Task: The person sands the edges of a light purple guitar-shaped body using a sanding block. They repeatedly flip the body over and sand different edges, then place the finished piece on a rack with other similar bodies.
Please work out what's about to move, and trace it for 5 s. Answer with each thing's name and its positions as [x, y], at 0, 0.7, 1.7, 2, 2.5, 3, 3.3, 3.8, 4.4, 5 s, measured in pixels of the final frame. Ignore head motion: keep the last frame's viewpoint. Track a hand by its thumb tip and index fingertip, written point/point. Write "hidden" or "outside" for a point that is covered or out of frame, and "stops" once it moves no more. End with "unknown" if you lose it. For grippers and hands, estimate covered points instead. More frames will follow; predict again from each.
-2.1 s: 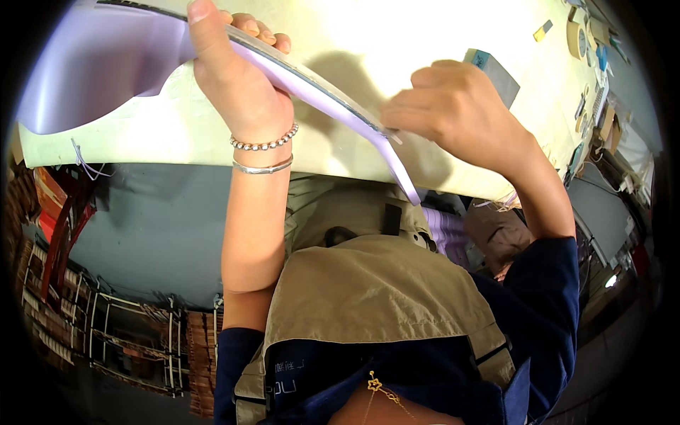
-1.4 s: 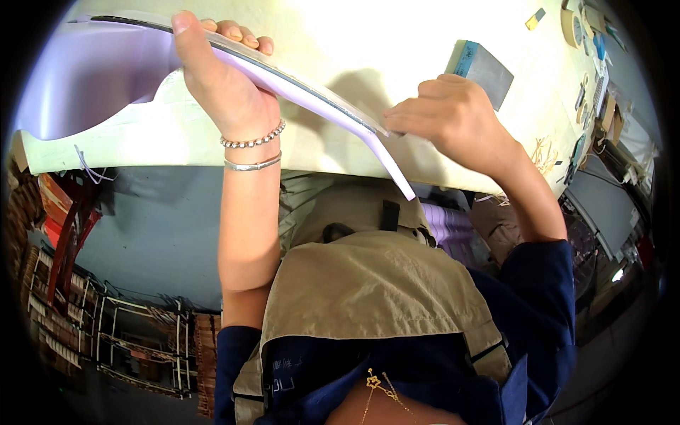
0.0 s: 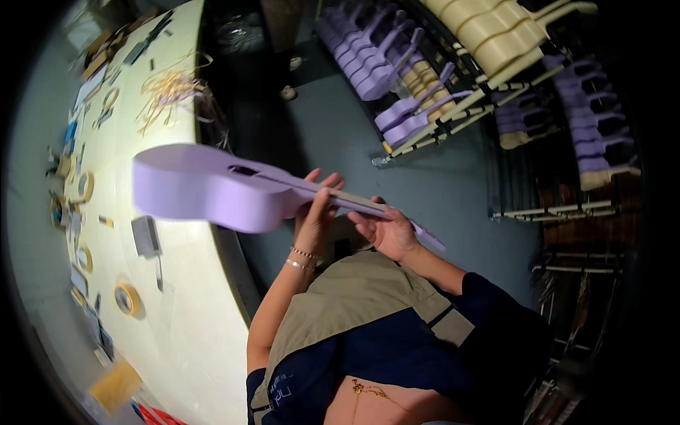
light purple ukulele: [260, 193] [380, 105] [396, 92] [396, 92] [396, 92] hidden hidden hidden hidden hidden
light purple ukulele: [382, 79] [382, 79] [382, 79] [379, 79] [296, 122] [270, 309] [258, 323] [235, 347] [221, 345] [242, 373]
left hand: [321, 190]/[316, 174] [321, 161]/[327, 166] [324, 166]/[326, 173] [328, 170]/[329, 176] [328, 127]/[313, 121] [287, 416]/[281, 402] outside/[278, 416] outside/[255, 419] outside outside
right hand: [384, 207]/[373, 198] [386, 103]/[390, 101] [401, 74]/[403, 84] [387, 65]/[392, 66] [320, 101]/[310, 86] [252, 205]/[245, 208] [205, 225]/[213, 249] [158, 240]/[174, 270] [159, 245]/[178, 267] [203, 290]/[189, 287]

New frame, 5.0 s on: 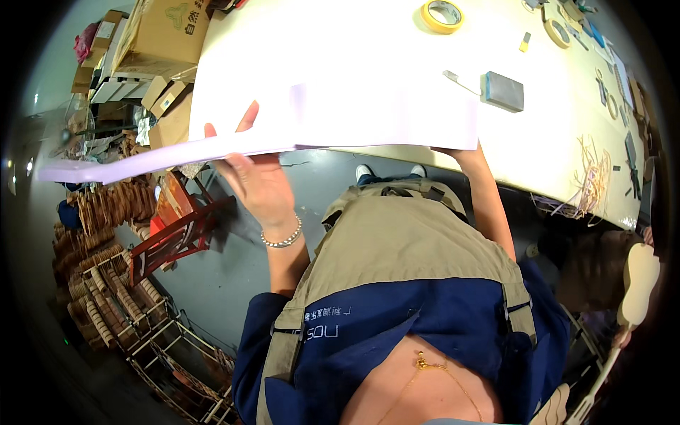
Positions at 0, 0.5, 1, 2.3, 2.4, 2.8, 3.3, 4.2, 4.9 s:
light purple ukulele: [319, 122] [318, 163] [325, 165] [344, 95] [340, 101] [322, 123] [333, 122] [396, 124] [387, 102]
left hand: [222, 157]/[212, 121] [249, 176]/[261, 164] [266, 175]/[276, 164] [316, 73]/[313, 36] [270, 76]/[278, 46] [229, 127]/[247, 112] [236, 126]/[257, 109] [321, 126]/[340, 90] [263, 117]/[265, 65]
right hand: [434, 136]/[438, 112] [386, 196]/[397, 99] [417, 160]/[392, 108] [427, 135]/[456, 80] [446, 122]/[462, 89] [474, 135]/[439, 111] [491, 133]/[453, 112] [482, 166]/[489, 139] [491, 130]/[465, 127]

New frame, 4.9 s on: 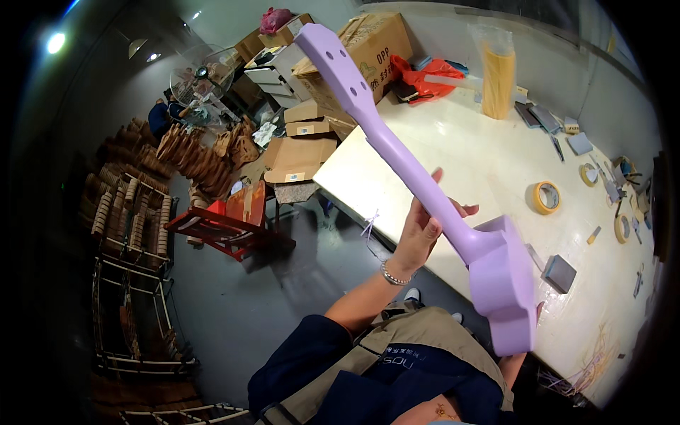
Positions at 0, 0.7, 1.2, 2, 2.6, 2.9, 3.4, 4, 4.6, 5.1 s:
light purple ukulele: [478, 250] [412, 204] [479, 222] [475, 232] [473, 217] [482, 210] [481, 215] [482, 219] [498, 223] [495, 225]
purple masking tape strip: hidden hidden hidden [467, 141] [422, 181] [419, 266] [400, 240] [306, 202] [275, 159] [253, 129]
purple masking tape strip: hidden hidden hidden hidden hidden hidden [495, 146] [505, 162] [493, 185] [273, 158]
left hand: [435, 220]/[446, 187] [425, 161]/[412, 147] [493, 176]/[482, 149] [475, 121]/[464, 105] [442, 179]/[440, 181] [400, 313]/[385, 304] [320, 248]/[327, 249] [355, 211]/[349, 201] [486, 207]/[486, 203] [224, 164]/[221, 160]
right hand: [536, 302]/[519, 293] [526, 282]/[491, 277] [470, 230]/[488, 180] [456, 192]/[473, 159] [501, 173]/[473, 137] [518, 130]/[498, 109] [516, 166]/[497, 139] [524, 193]/[494, 153] [515, 211]/[494, 169] [532, 222]/[506, 189]

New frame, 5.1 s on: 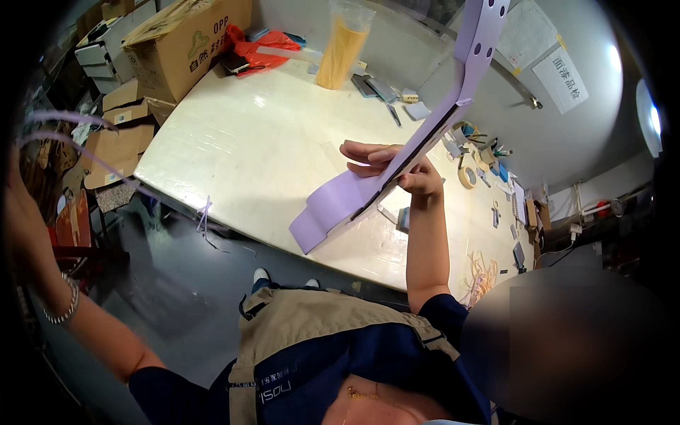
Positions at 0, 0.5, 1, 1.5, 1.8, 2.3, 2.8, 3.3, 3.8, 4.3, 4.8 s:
light purple ukulele: [361, 191] [364, 184] [389, 210] [352, 251] [341, 265] [352, 250] [329, 214] [321, 215] [308, 218] [330, 216] [330, 220]
small metal scraper blade: [387, 214] [387, 214] [387, 214] [387, 214] [387, 214] [374, 213] [400, 180] [414, 189] [436, 208] [417, 122] hidden
purple masking tape strip: [69, 117] [196, 224] [202, 216] stops
purple masking tape strip: [90, 156] [195, 230] [202, 219] stops
flat gray sanding pad: [416, 110] [416, 110] [416, 110] [416, 110] [416, 110] [416, 110] [416, 110] [416, 110] [416, 110] [416, 110] [401, 107]
left hand: [41, 179]/[37, 175] [190, 231]/[188, 231] [213, 202]/[202, 184] [252, 182]/[266, 190] [311, 209]/[326, 218] [310, 195]/[321, 208] [273, 158]/[283, 171] [277, 166]/[271, 170] [261, 175]/[262, 171] [279, 174]/[279, 172] [283, 179]/[279, 175]
right hand: [404, 183]/[367, 154] [380, 157]/[430, 138] [407, 178]/[437, 173] [329, 211]/[330, 205] [323, 211]/[324, 219] [371, 219]/[381, 214] [397, 184]/[392, 191] [402, 186]/[404, 201] [431, 204]/[424, 214] [408, 126]/[412, 125] [405, 99]/[415, 98]

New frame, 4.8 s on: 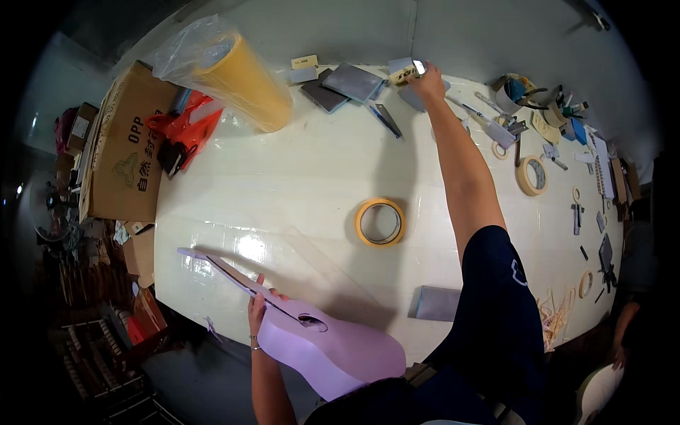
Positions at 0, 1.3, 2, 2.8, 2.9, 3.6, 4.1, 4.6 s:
light purple ukulele: [313, 338] [321, 345] [321, 345] [321, 345] [321, 345] [330, 339] [311, 337] [309, 337]
small metal scraper blade: hidden [473, 247] [465, 228] [447, 236] [358, 269] [339, 289] [313, 288] [292, 302]
flat gray sanding pad: [409, 85] [449, 239] hidden hidden [428, 88] stops
left hand: [258, 294]/[262, 277] [428, 279]/[448, 263] unknown
right hand: [407, 74]/[422, 65] [474, 247]/[475, 245] [455, 231]/[464, 232] [428, 238]/[431, 229] [345, 281]/[357, 253] [331, 303]/[336, 292] [317, 294]/[318, 292] [303, 295]/[297, 295]

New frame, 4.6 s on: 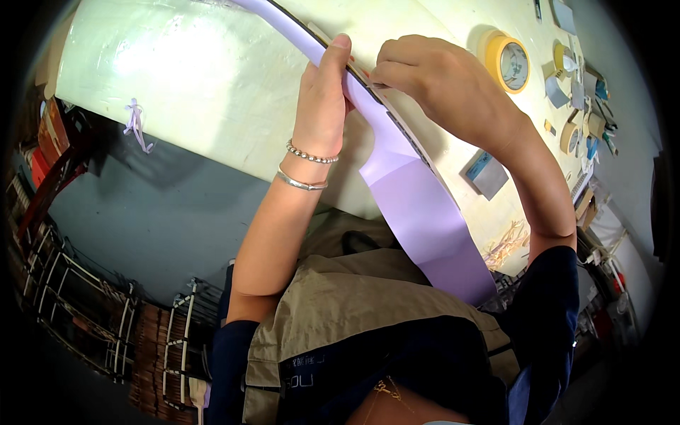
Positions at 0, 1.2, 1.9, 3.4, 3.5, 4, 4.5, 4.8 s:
small metal scraper blade: [376, 85] [393, 104] [401, 116] [378, 90] [392, 106] [416, 141] [410, 130] [414, 142]
left hand: [338, 34]/[351, 69] [339, 40]/[354, 61] [337, 37]/[352, 62] [331, 37]/[345, 58] [334, 38]/[347, 58] [334, 38]/[346, 60] stops
right hand: [402, 82]/[386, 77] [422, 97]/[414, 89] [430, 103]/[421, 100] [409, 88]/[401, 86] [418, 99]/[411, 94] [440, 136]/[431, 131] [439, 127]/[428, 120] [442, 138]/[435, 133]

